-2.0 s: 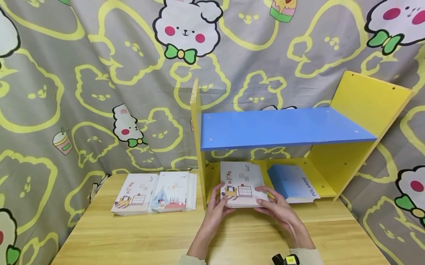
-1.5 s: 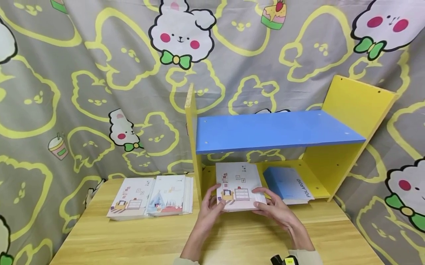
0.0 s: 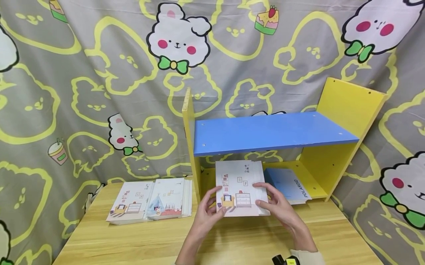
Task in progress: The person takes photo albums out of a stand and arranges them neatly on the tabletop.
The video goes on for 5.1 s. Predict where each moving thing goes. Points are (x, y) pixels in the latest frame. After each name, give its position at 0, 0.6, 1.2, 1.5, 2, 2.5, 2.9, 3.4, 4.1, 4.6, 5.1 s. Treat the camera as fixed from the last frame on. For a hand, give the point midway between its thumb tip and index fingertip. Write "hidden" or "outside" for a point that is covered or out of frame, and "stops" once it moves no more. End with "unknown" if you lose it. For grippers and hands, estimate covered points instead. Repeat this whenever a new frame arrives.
stack of white illustrated photo albums: (241, 188) (240, 188) (241, 188) (240, 188) (241, 188) (242, 188) (242, 188) (240, 187) (234, 187) (229, 187) (224, 188)
left hand: (224, 200) (223, 201) (225, 202) (225, 202) (225, 204) (225, 205) (224, 206) (221, 205) (214, 203) (208, 202) (204, 203)
right hand: (256, 195) (256, 195) (257, 195) (258, 196) (260, 196) (262, 197) (262, 197) (260, 197) (254, 197) (248, 198) (244, 198)

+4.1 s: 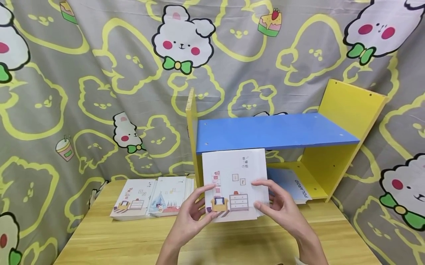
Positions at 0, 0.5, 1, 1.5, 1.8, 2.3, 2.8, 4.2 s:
stack of white illustrated photo albums: (235, 185) (230, 185) (226, 186) (219, 187) (214, 189) (207, 190) (201, 193) (179, 197)
left hand: (216, 201) (209, 199) (206, 200) (198, 202) (192, 202) (183, 203) (177, 206) (153, 212)
right hand: (255, 195) (249, 196) (244, 196) (237, 198) (232, 199) (224, 201) (219, 204) (195, 208)

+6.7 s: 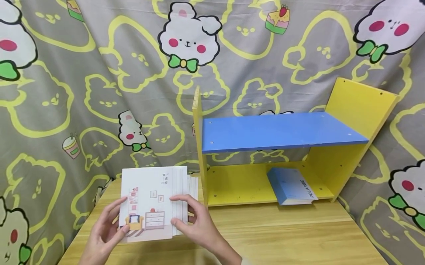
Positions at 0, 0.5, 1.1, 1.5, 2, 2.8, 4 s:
stack of white illustrated photo albums: (153, 203) (151, 205) (148, 206) (146, 208) (143, 210) (140, 213) (137, 220)
left hand: (125, 213) (121, 214) (119, 214) (117, 215) (115, 216) (114, 219) (111, 224)
right hand: (170, 213) (167, 213) (164, 213) (161, 214) (159, 216) (161, 216) (159, 221)

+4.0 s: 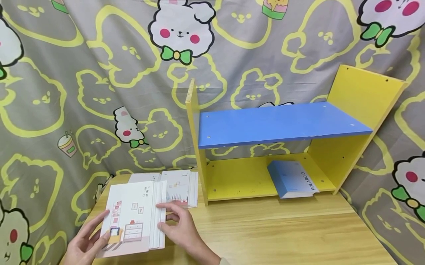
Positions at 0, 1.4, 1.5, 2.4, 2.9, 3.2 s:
stack of white illustrated photo albums: (134, 218) (130, 223) (130, 223) (128, 227) stops
left hand: (109, 223) (107, 226) (106, 226) (105, 230) stops
right hand: (156, 218) (151, 224) (151, 224) (148, 228) (147, 229) (146, 231)

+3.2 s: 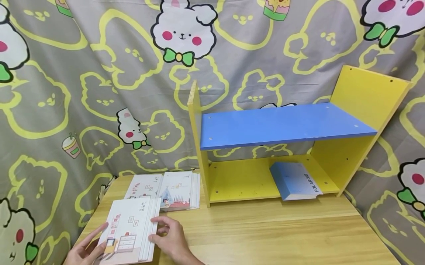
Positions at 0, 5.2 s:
stack of white illustrated photo albums: (131, 231) (129, 246)
left hand: (107, 233) (105, 249)
right hand: (148, 232) (152, 245)

